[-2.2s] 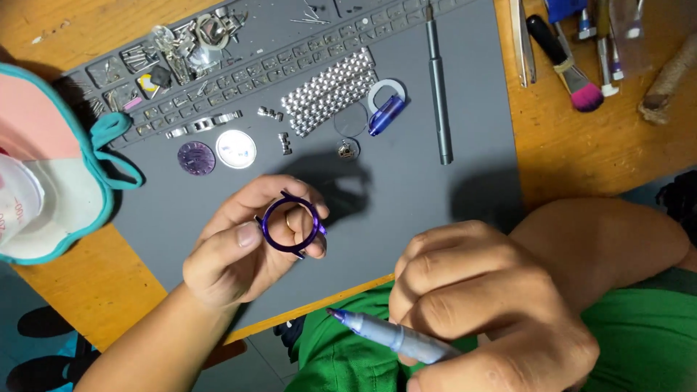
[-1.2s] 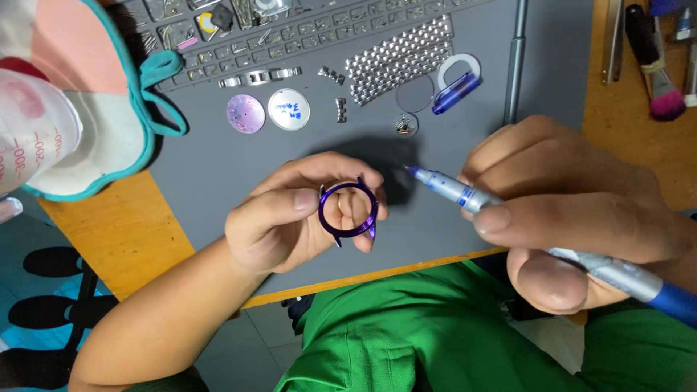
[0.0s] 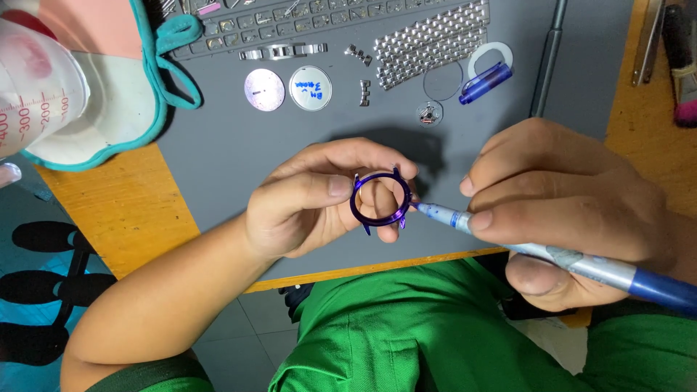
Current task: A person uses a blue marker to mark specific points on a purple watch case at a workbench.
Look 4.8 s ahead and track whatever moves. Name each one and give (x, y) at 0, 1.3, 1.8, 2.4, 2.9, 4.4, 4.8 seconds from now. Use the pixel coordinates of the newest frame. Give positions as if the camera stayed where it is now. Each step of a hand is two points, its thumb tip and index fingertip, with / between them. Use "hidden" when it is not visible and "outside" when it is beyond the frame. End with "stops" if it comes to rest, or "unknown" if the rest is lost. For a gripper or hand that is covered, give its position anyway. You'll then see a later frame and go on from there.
purple watch case: (381, 200) (397, 180) (401, 165) (392, 171) (391, 168) (387, 177) (387, 178)
blue and silver marker: (566, 259) (460, 174) (510, 135) (466, 152) (535, 159) (550, 224) (549, 226)
left hand: (347, 190)/(407, 172) (361, 181)/(393, 170) (362, 174)/(388, 151) (359, 178)/(380, 162) (362, 181)/(370, 171) (357, 186)/(367, 163) (358, 187)/(369, 160)
right hand: (526, 274)/(484, 217) (406, 222)/(430, 186) (437, 207)/(477, 144) (417, 221)/(441, 150) (492, 180)/(489, 127) (489, 212)/(481, 174) (488, 215)/(480, 178)

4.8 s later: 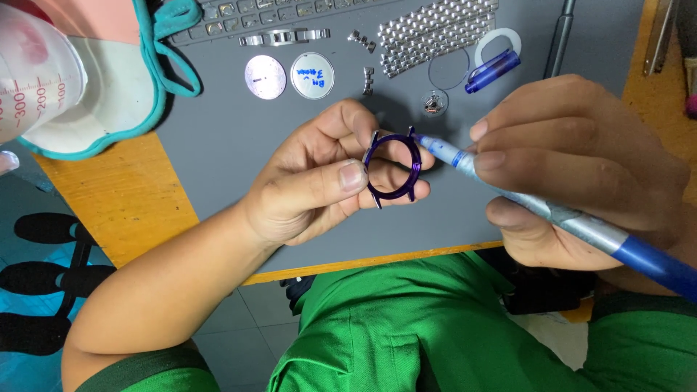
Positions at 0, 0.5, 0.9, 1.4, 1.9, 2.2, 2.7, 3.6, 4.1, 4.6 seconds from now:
purple watch case: (392, 167) (393, 168) (395, 170) (395, 173) (394, 174) (395, 175) (391, 176) (393, 188) stops
blue and silver marker: (561, 216) (570, 214) (572, 213) (568, 218) (566, 215) (570, 212) (565, 211) (523, 232) (525, 236) (532, 228)
left hand: (361, 176)/(373, 148) (362, 178)/(372, 150) (362, 180)/(371, 153) (365, 180)/(371, 154) (363, 183)/(373, 152) (362, 181)/(376, 151) (358, 174)/(388, 140) (362, 186)/(401, 155) (361, 185)/(401, 155) (361, 186)/(394, 160)
right hand: (496, 205)/(489, 166) (512, 207)/(504, 170) (511, 203)/(500, 163) (505, 210)/(496, 166) (511, 210)/(499, 166) (515, 211)/(503, 169) (516, 209)/(504, 169) (462, 224)/(457, 186) (468, 229)/(463, 188) (475, 223)/(473, 184)

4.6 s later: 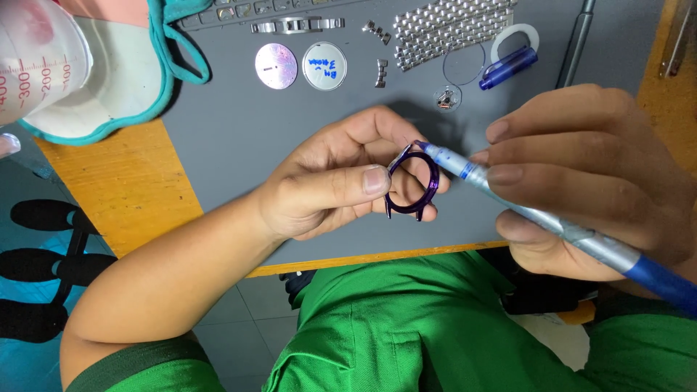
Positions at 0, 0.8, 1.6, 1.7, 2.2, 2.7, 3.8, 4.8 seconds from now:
purple watch case: (412, 182) (412, 183) (411, 184) (411, 183) (411, 184) (411, 183) (411, 185) (412, 163)
blue and silver marker: (561, 228) (551, 240) (564, 241) (554, 235) (557, 238) (561, 236) (566, 242) (611, 225)
left hand: (382, 179)/(416, 154) (385, 182)/(423, 154) (381, 181)/(420, 155) (380, 180)/(419, 153) (382, 182)/(420, 157) (381, 180)/(420, 156) (384, 184)/(420, 158) (395, 196)/(425, 116)
right hand: (499, 221)/(501, 181) (490, 230)/(488, 187) (499, 227)/(499, 184) (491, 227)/(490, 184) (496, 227)/(498, 182) (498, 225)/(502, 182) (497, 235)/(501, 189) (562, 223)/(553, 174)

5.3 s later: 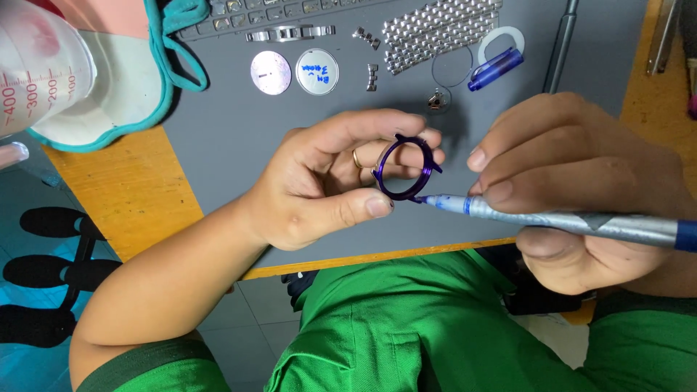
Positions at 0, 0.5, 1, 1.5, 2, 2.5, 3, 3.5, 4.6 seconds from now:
blue and silver marker: (583, 222) (560, 235) (553, 235) (559, 233) (555, 234) (560, 231) (564, 230) (564, 232) (576, 225)
right hand: (535, 235)/(500, 189) (513, 241)/(482, 200) (505, 239)/(481, 201) (514, 240)/(482, 200) (505, 239)/(479, 200) (513, 242)/(485, 200) (521, 239)/(489, 203) (519, 245)/(488, 203) (545, 237)/(521, 199)

